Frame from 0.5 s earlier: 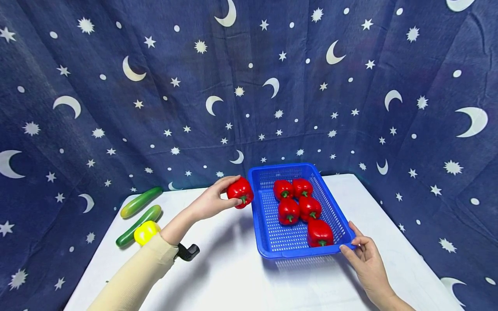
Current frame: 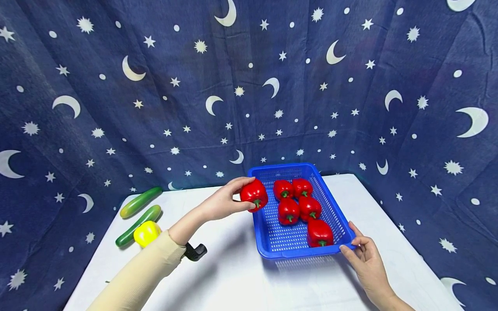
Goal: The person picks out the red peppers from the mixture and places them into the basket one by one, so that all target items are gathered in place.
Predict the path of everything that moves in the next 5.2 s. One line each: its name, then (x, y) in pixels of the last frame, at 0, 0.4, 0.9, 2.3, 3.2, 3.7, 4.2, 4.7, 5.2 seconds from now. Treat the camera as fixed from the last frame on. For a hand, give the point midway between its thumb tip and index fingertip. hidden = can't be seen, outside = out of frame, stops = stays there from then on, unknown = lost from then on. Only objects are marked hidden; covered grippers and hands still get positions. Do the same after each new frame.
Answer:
red bell pepper: (254, 195) (267, 201) (286, 215) (298, 235) (297, 236) (297, 236) (294, 235) (298, 235) (298, 237)
left hand: (256, 193) (272, 200) (289, 215) (302, 232) (301, 236) (301, 235) (294, 234) (297, 234) (295, 227)

